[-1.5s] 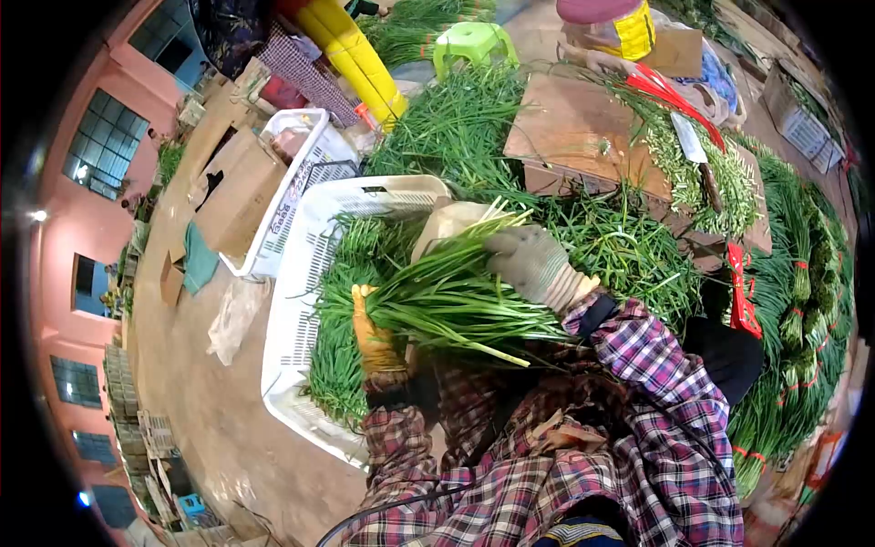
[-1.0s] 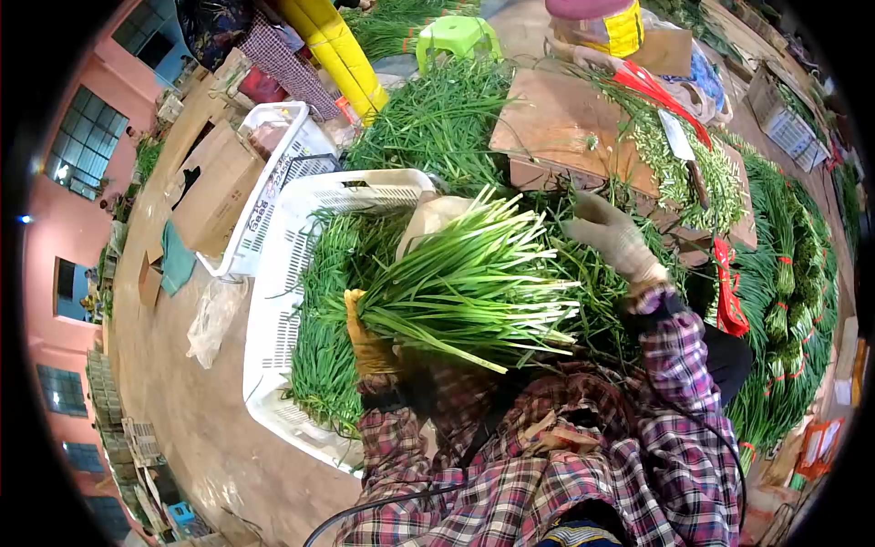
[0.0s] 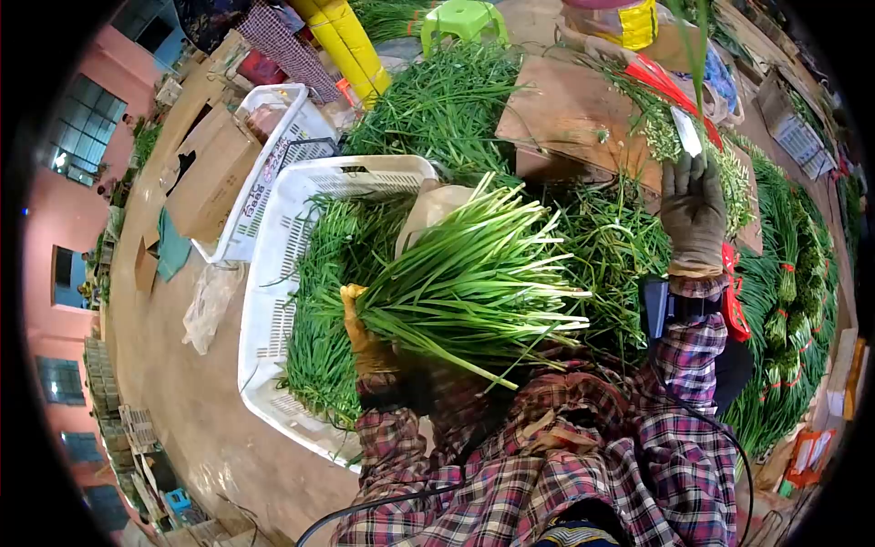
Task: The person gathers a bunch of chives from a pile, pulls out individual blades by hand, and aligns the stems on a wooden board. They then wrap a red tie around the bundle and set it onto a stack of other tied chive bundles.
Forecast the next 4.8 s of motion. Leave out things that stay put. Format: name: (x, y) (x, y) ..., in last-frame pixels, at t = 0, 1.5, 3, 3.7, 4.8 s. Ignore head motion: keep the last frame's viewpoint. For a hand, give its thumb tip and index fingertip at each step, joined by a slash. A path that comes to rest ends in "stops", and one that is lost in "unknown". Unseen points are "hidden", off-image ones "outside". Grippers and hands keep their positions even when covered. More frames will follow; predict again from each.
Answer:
bunch of green chives: (454, 284) (442, 290) (412, 309) (443, 299) (451, 294)
left hand: (344, 288)/(360, 285) (331, 289)/(343, 281) (326, 282)/(337, 275) (329, 283)/(340, 277) (337, 287)/(349, 280)
right hand: (712, 169)/(703, 154) (514, 231)/(526, 206) (422, 278)/(410, 259) (663, 161)/(663, 144) (559, 235)/(563, 205)

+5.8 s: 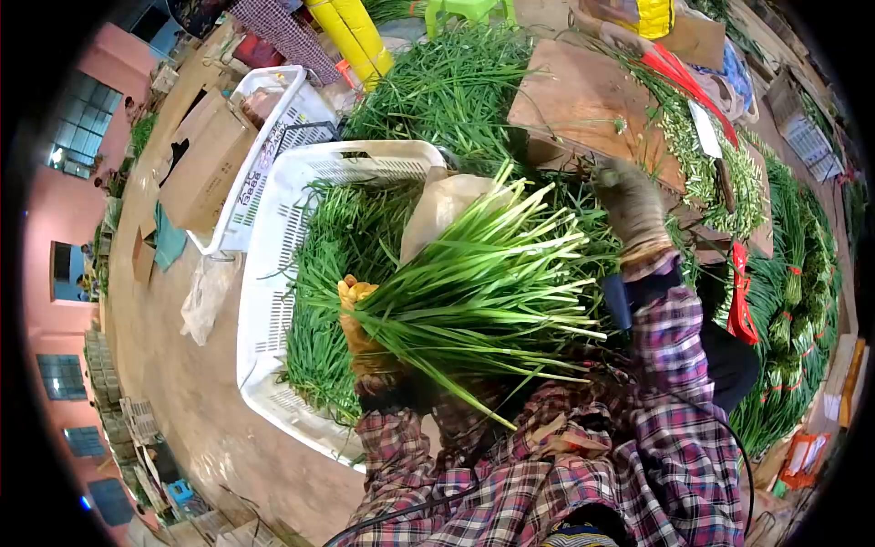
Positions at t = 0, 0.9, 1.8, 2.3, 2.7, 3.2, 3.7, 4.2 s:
right hand: (610, 162)/(605, 165) (542, 240)/(569, 187) (574, 246)/(573, 213) (559, 239)/(558, 217) (581, 181)/(573, 176) (571, 187)/(570, 186) (543, 191)/(538, 187) (557, 237)/(554, 231)

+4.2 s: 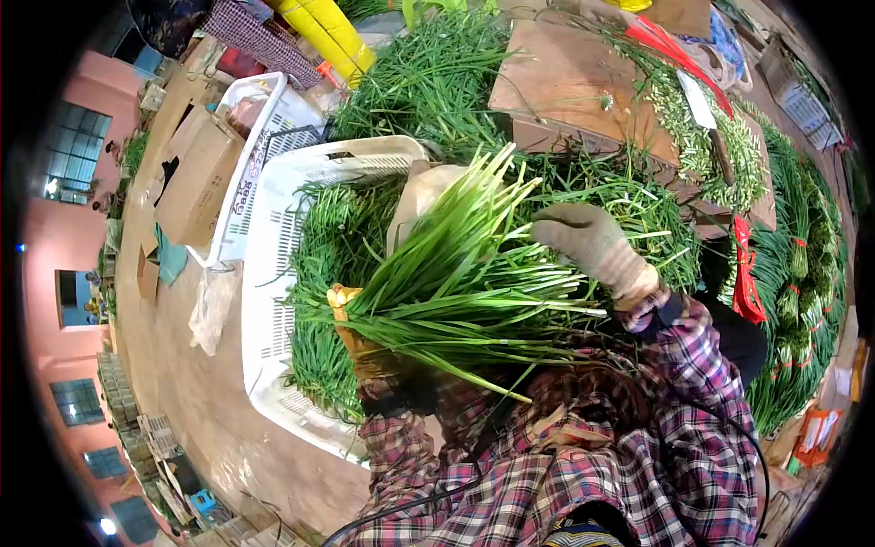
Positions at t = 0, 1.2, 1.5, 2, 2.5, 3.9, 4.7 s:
left hand: (334, 293)/(348, 287) (330, 283)/(341, 281) (331, 286)/(341, 281) (330, 292)/(341, 280) (320, 288)/(340, 301) (326, 289)/(338, 276) (323, 288)/(337, 304)
right hand: (539, 224)/(538, 218) (497, 224)/(502, 234) (513, 235)/(520, 247) (583, 183)/(580, 189) (505, 262)/(506, 243) (515, 234)/(517, 243) (559, 226)/(535, 210)

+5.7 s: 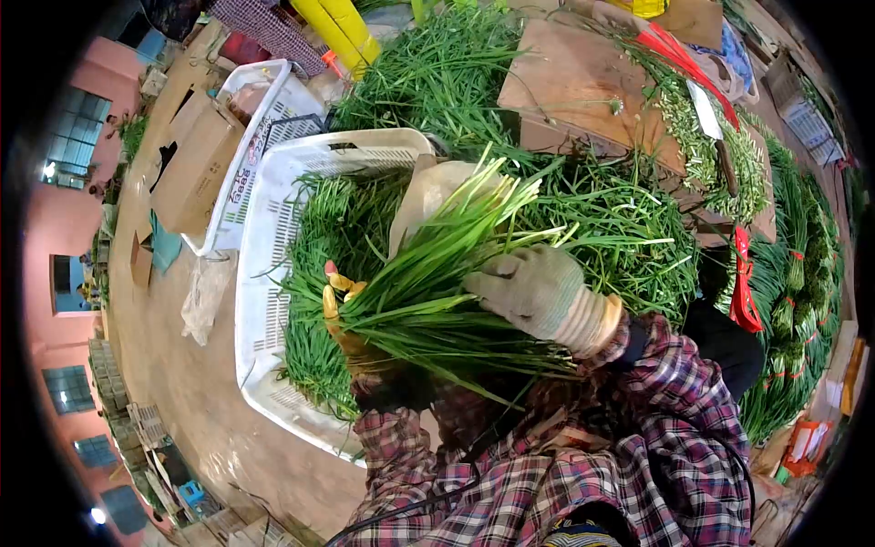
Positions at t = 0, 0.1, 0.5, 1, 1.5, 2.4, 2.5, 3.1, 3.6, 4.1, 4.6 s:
bunch of green chives: (437, 287) (439, 290) (446, 289) (451, 285) (446, 285) (449, 283) (448, 282) (450, 286) (453, 283) (454, 283) (453, 258)
left hand: (322, 290)/(341, 280) (319, 291)/(344, 282) (334, 284)/(346, 280) (340, 288)/(337, 266) (330, 286)/(335, 267) (337, 306)/(330, 273) (335, 303)/(332, 270) (334, 304)/(328, 270) (331, 300)/(341, 288) (335, 298)/(341, 281) (338, 288)/(345, 270)
right hand: (491, 297)/(477, 275) (520, 285)/(505, 256) (585, 238)/(565, 224) (684, 219)/(681, 202) (685, 233)/(682, 219) (560, 210)/(561, 210) (601, 162)/(599, 163) (545, 228)/(545, 223) (647, 175)/(643, 178) (552, 237)/(533, 219) (590, 193)/(575, 191)

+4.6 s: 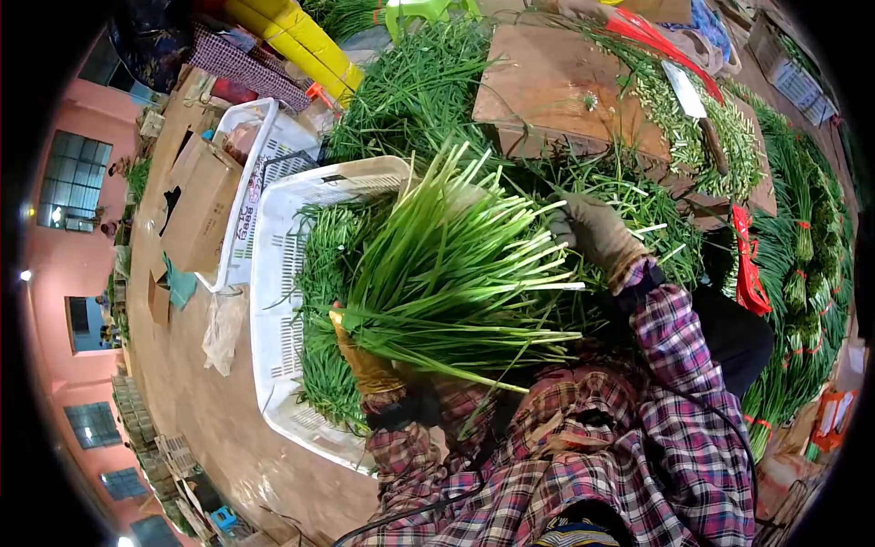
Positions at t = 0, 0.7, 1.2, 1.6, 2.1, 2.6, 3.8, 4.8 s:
left hand: (335, 315)/(341, 297) (332, 317)/(339, 297) (335, 315)/(341, 299) (333, 312)/(340, 297) (339, 308)/(346, 295) (340, 310)/(348, 296) (349, 323)/(370, 308) (351, 320)/(370, 304)
right hand: (563, 197)/(550, 197) (608, 142)/(608, 144) (542, 160)/(533, 159) (453, 218)/(478, 217) (494, 205)/(517, 201) (515, 251)/(517, 222) (555, 209)/(543, 194) (602, 205)/(598, 200)

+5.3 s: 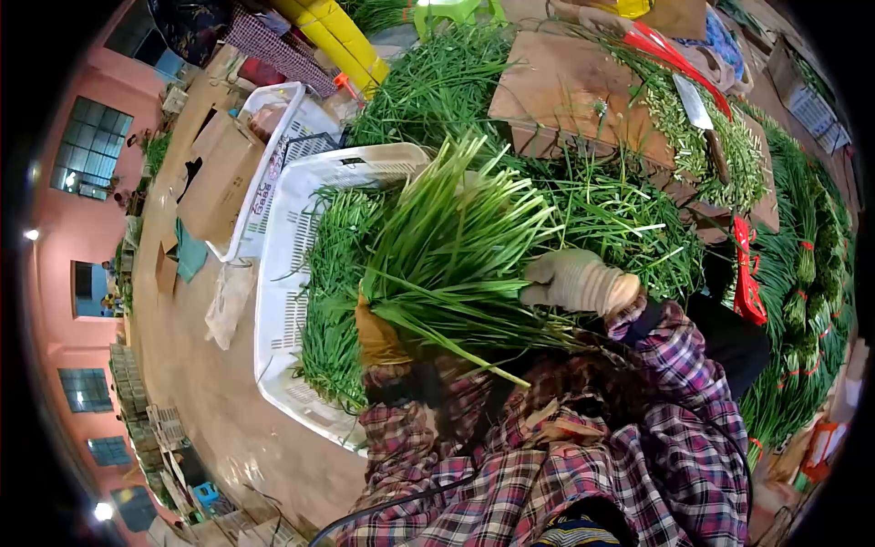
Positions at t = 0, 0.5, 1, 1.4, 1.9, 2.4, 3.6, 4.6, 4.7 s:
left hand: (360, 287)/(377, 277) (358, 290)/(379, 279) (359, 279)/(374, 266) (359, 268)/(382, 258) (361, 274)/(380, 263) (365, 274)/(386, 265) (351, 275)/(387, 271) (362, 277)/(381, 274) (360, 276)/(382, 272)
right hand: (526, 289)/(536, 281) (628, 232)/(624, 230) (504, 247)/(500, 239) (596, 227)/(604, 219) (530, 231)/(525, 226) (525, 285)/(536, 258) (548, 259)/(550, 250) (620, 261)/(641, 230) (571, 296)/(583, 277)

